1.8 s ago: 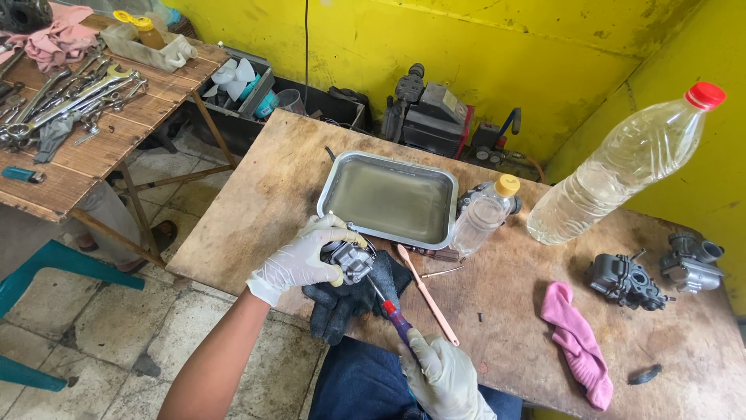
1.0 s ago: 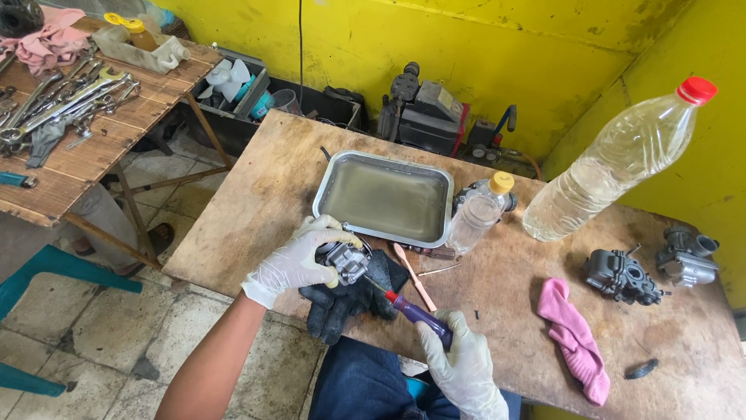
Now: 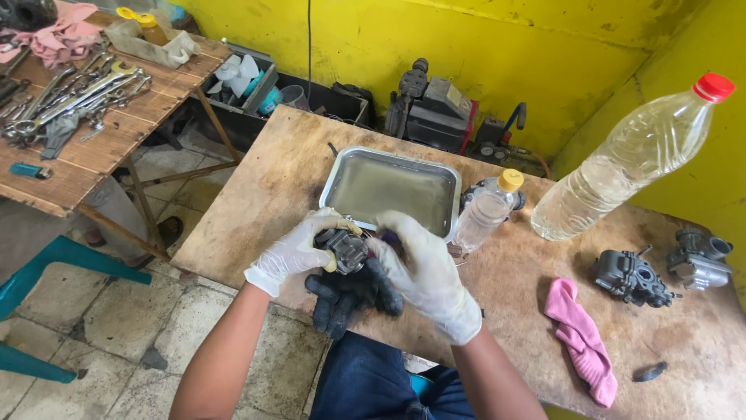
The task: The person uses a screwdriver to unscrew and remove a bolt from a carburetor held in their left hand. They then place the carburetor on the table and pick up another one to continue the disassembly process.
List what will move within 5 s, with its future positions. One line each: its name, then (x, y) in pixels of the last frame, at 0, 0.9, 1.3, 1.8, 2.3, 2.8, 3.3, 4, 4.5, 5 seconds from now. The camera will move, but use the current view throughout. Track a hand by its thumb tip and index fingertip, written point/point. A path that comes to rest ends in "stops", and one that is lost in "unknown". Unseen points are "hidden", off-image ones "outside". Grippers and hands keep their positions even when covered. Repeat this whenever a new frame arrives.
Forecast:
grey metal carburetor: (344, 250) (340, 251) (353, 248) (361, 262) stops
purple-handled screwdriver: (382, 244) (388, 257) (400, 255) (417, 253) (410, 235) (403, 238) (383, 242) stops
left hand: (340, 278)/(355, 234) (333, 281)/(346, 228) (342, 272)/(355, 234) (347, 277)/(363, 242) (343, 269)/(360, 234) (337, 274)/(355, 240) (341, 274)/(362, 242) (344, 276)/(364, 243) stops
right hand: (366, 244)/(374, 226) (341, 279)/(362, 245) (345, 263)/(366, 234) (404, 246)/(390, 222) (413, 220)/(415, 202) (406, 226)/(414, 194) (376, 246)/(375, 207) (386, 246)/(381, 213) (385, 249)/(386, 208) (372, 263)/(370, 221)

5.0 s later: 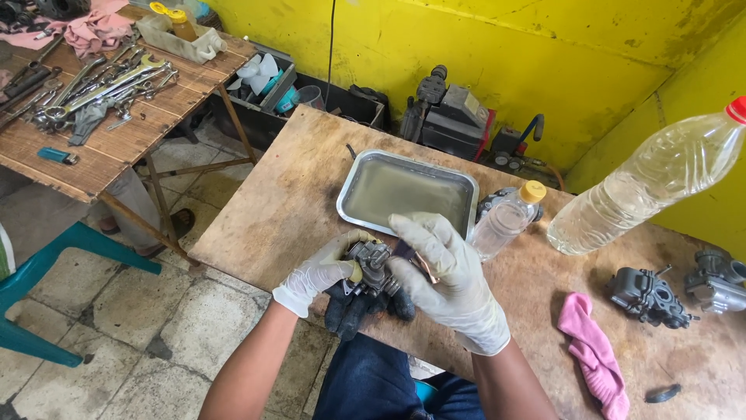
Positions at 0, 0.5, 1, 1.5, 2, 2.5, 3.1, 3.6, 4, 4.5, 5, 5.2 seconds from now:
grey metal carburetor: (373, 266) (375, 268) (376, 267) (377, 266) (378, 271) (381, 277) (379, 277) (378, 281) (380, 282) stops
purple-handled screwdriver: (403, 251) (405, 254) (408, 255) (407, 253) (410, 257) (430, 249) (418, 251) (408, 251) (409, 247) (406, 243) (411, 253) (411, 254)
left hand: (360, 283)/(383, 248) (361, 283)/(382, 248) (360, 287)/(382, 251) (359, 287)/(380, 255) (364, 282)/(384, 246) (360, 294)/(376, 256) (359, 295)/(383, 257) (365, 304)/(381, 258) (367, 308)/(384, 261) (374, 310)/(386, 259) (375, 315)/(387, 262) (375, 317)/(387, 265)
right hand: (393, 266)/(393, 224) (393, 256)/(392, 222) (407, 260)/(410, 228) (393, 260)/(398, 224) (413, 262)/(415, 226) (441, 255)/(456, 233) (424, 254)/(434, 235) (404, 252)/(421, 227) (402, 243)/(415, 218) (397, 241)/(412, 214) (403, 256)/(426, 227) (409, 253)/(424, 228)

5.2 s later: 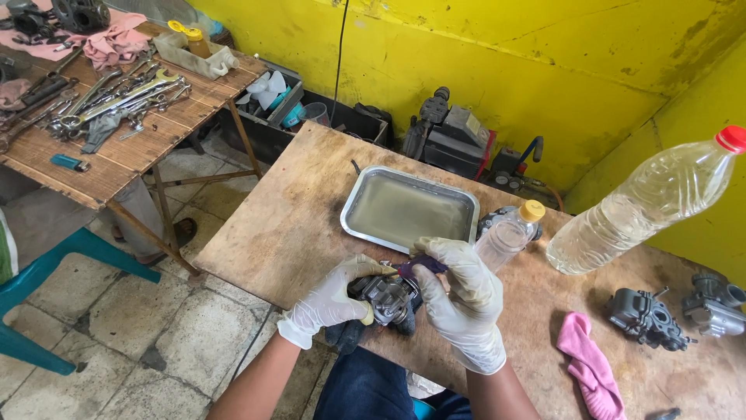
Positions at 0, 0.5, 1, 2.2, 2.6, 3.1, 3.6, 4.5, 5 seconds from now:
purple-handled screwdriver: (415, 266) (414, 273) (409, 282) (388, 241) (387, 235) (386, 235) (390, 232) (386, 229) (388, 224)
left hand: (377, 329)/(390, 277) (366, 317)/(395, 274) (368, 316)/(395, 274) (365, 305)/(384, 262) (362, 306)/(380, 266) (363, 309)/(380, 267) (366, 309)/(384, 267) stops
right hand: (413, 265)/(428, 241) (417, 276)/(430, 261) (420, 297)/(426, 273) (375, 247)/(382, 214) (389, 238)/(382, 187) (370, 241)/(373, 213) (377, 234)/(379, 204) (368, 232)/(369, 198) (373, 230)/(376, 194)

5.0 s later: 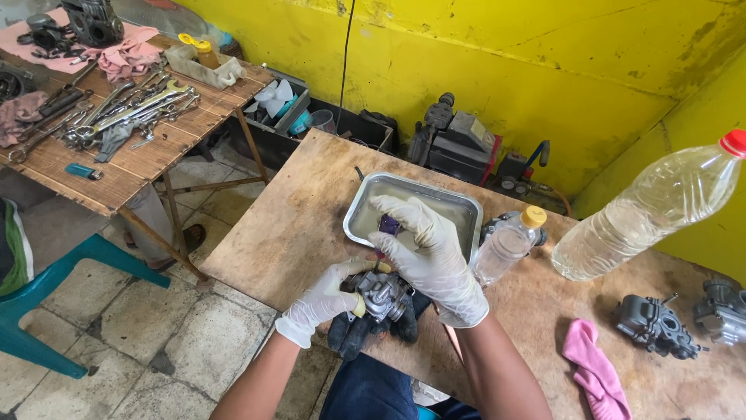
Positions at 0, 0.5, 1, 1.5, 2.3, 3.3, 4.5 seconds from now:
grey metal carburetor: (381, 296) (381, 295) (382, 296) (380, 296) (381, 299) (381, 299) (403, 301)
purple-handled screwdriver: (387, 231) (389, 232) (434, 267) (427, 277) (422, 278) (413, 287) (468, 344)
left hand: (370, 317)/(390, 269) (371, 315)/(389, 268) (367, 321)/(387, 269) (357, 314)/(387, 274) (366, 326)/(387, 275) (365, 319)/(391, 277) (392, 328)/(412, 286)
right hand: (372, 236)/(375, 201) (375, 231)/(382, 199) (433, 267)/(447, 234) (424, 280)/(436, 248) (418, 292)/(428, 254) (401, 292)/(410, 270) (478, 365)/(506, 361)

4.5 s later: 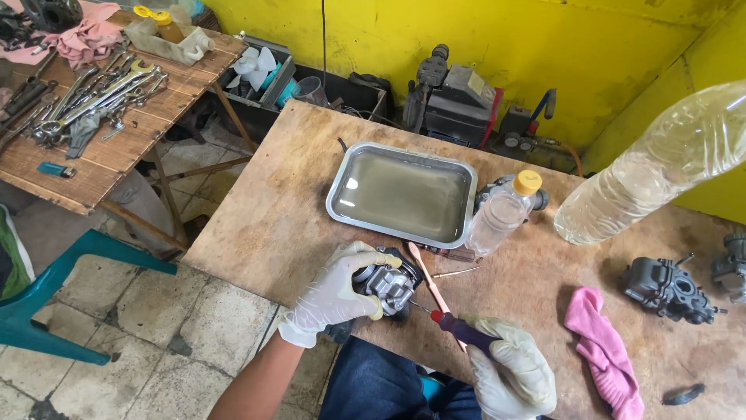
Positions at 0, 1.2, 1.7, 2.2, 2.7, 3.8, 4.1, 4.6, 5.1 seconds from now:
grey metal carburetor: (388, 283) (381, 277) (373, 272) (371, 268) (370, 259) (367, 258) (373, 260) stops
purple-handled screwdriver: (456, 328) (555, 369) (548, 363) (458, 339) (416, 316) (411, 301) (446, 256) (411, 244) (399, 240)
left hand: (377, 313)/(397, 266) (360, 302)/(389, 256) (352, 289)/(376, 246) (351, 277)/(368, 238) (359, 266)/(362, 234) (364, 268)/(364, 233) (374, 267)/(364, 239) stops
right hand: (467, 349)/(495, 345) (495, 326)/(502, 322) (503, 323)/(505, 321) (423, 316)/(423, 312) (382, 281)/(380, 276) (382, 289)/(378, 260) (475, 228)/(487, 209) (437, 215)/(445, 198) (422, 221)/(423, 187)

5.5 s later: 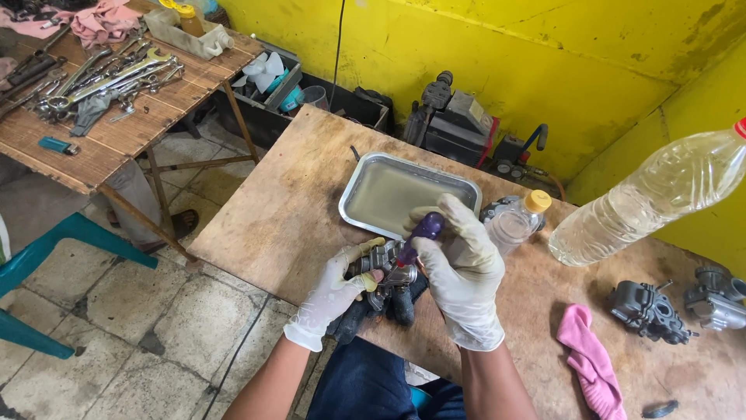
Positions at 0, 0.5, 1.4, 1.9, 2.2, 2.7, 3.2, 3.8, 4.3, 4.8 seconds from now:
purple-handled screwdriver: (416, 243) (421, 244) (424, 246) (422, 243) (418, 248) (420, 244) (421, 243) (416, 248) (420, 254) (426, 255)
right hand: (411, 239)/(440, 197) (409, 246)/(425, 206) (411, 251)/(438, 210) (409, 248)/(431, 204) (401, 255)/(426, 211) (408, 249)/(432, 205) (416, 243)/(423, 202) (399, 256)/(410, 213) (405, 254)/(428, 224) (416, 262)/(440, 229)

